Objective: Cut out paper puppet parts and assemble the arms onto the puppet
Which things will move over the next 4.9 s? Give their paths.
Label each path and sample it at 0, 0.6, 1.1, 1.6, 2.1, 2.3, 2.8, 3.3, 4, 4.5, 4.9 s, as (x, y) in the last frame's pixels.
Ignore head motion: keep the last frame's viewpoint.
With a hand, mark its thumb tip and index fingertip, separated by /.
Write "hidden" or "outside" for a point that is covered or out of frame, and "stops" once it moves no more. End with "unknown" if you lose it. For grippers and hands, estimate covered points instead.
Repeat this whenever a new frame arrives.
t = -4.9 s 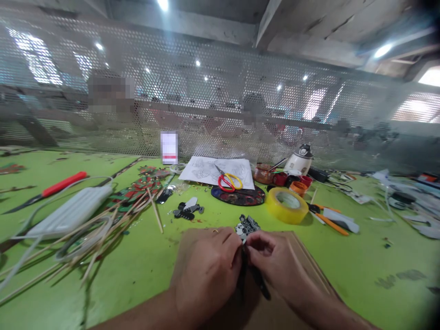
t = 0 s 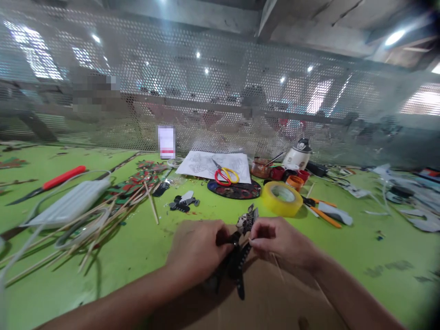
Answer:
paper puppet body with head: (238, 246) (239, 236) (240, 237) (242, 239) stops
black dotted puppet arm piece: (240, 272) (244, 265) (245, 269) (244, 268) (243, 270) (241, 268) (243, 269) (241, 268) (246, 268) (248, 264) (247, 270)
black dotted puppet arm piece: (217, 273) (218, 262) (219, 268) hidden hidden hidden hidden hidden (221, 265) hidden hidden
left hand: (229, 245)/(224, 245) (239, 240)/(246, 240) (239, 239)/(243, 238) (239, 243)/(244, 245) (234, 247)/(243, 251) (234, 246)/(245, 250) (236, 240)/(250, 237) (236, 243)/(250, 244) (230, 238)/(235, 237) (233, 239)/(237, 248) (235, 245)/(242, 250)
right hand: (250, 245)/(254, 244) (244, 241)/(242, 248) (241, 245)/(242, 251) (243, 247)/(244, 251) (242, 249)/(242, 255) (238, 246)/(241, 253) (239, 245)/(245, 253) (239, 244)/(244, 253) (240, 242)/(243, 248) (246, 234)/(244, 237) (247, 243)/(241, 249)

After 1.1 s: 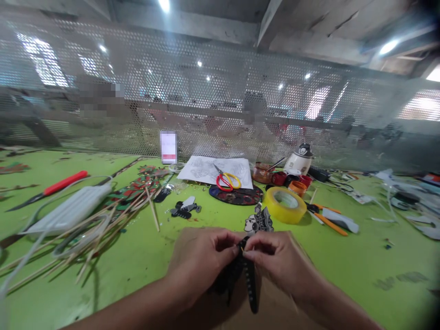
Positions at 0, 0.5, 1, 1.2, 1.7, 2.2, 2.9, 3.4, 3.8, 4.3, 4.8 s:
left hand: (243, 248)/(247, 247) (243, 252)/(248, 254) (238, 256)/(248, 260) (237, 254)/(250, 259) (241, 249)/(254, 245) (240, 252)/(255, 252) (234, 246)/(239, 245) (237, 248)/(241, 258) (239, 254)/(247, 259) (236, 248)/(237, 260) (242, 251)/(241, 237)
right hand: (245, 254)/(246, 260) (247, 256)/(248, 260) (247, 258)/(247, 265) (242, 255)/(245, 262) (243, 254)/(249, 263) (243, 253)/(249, 263) (244, 251)/(247, 257) (250, 242)/(248, 246) (252, 251)/(245, 258) (248, 256)/(248, 262) (247, 249)/(244, 252)

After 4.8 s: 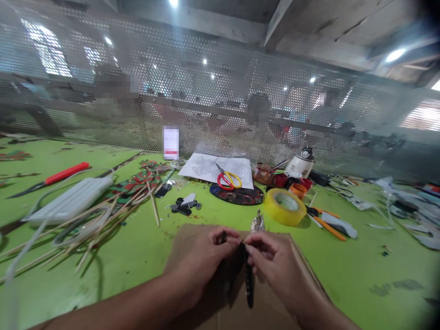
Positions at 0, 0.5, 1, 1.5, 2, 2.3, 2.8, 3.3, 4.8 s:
black dotted puppet arm piece: (249, 277) (249, 275) (248, 275) (249, 278) (248, 275) (248, 271) (243, 269) (244, 276) (261, 270)
left hand: (242, 250)/(241, 235) (249, 251)/(244, 251) (249, 249)/(245, 253) (242, 252)/(252, 257) (239, 254)/(249, 256) (238, 256)/(245, 262) (240, 249)/(251, 244) (244, 250)/(250, 253) (243, 236)/(245, 249)
right hand: (247, 248)/(243, 251) (248, 240)/(247, 245) (249, 248)/(248, 253) (255, 249)/(249, 259) (249, 248)/(248, 254) (250, 246)/(247, 251) (253, 245)/(245, 245) (249, 246)/(247, 251) (249, 252)/(240, 233)

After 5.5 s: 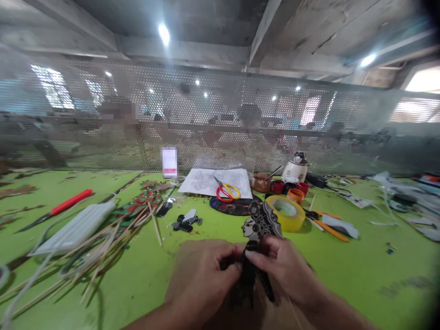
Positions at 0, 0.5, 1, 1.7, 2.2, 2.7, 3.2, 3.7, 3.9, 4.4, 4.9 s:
black dotted puppet arm piece: (264, 279) (268, 274) (265, 275) (262, 277) (265, 279) (263, 284) (261, 288) (262, 289) (263, 290) (262, 289) (264, 282)
black dotted puppet arm piece: (232, 275) (230, 273) (226, 276) (237, 280) (236, 283) (231, 283) hidden hidden hidden (232, 270) (235, 265)
left hand: (251, 268)/(257, 267) (243, 247)/(248, 246) (245, 254)/(234, 250) (247, 259)/(246, 252) (243, 260)/(243, 258) (242, 260)/(244, 260) (242, 261)/(247, 264) (241, 264)/(252, 263) (244, 263)/(251, 262) (240, 255)/(241, 248) (242, 261)/(240, 255)

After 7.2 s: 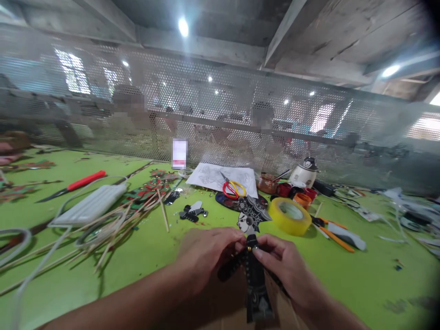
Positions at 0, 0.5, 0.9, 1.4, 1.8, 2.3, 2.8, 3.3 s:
paper puppet body with head: (252, 256) (252, 260) (252, 260) (252, 259) (251, 258) (250, 259) (257, 243) (247, 233)
left hand: (244, 235)/(244, 248) (249, 247)/(240, 257) (250, 248)/(238, 257) (258, 246)/(246, 258) (251, 246)/(244, 258) (247, 246)/(240, 259) unknown
right hand: (251, 250)/(247, 251) (249, 257)/(249, 258) (250, 258)/(250, 259) (249, 256)/(249, 258) (249, 256)/(248, 257) (249, 254)/(246, 255) (256, 237)/(256, 241) (252, 259)/(246, 234)

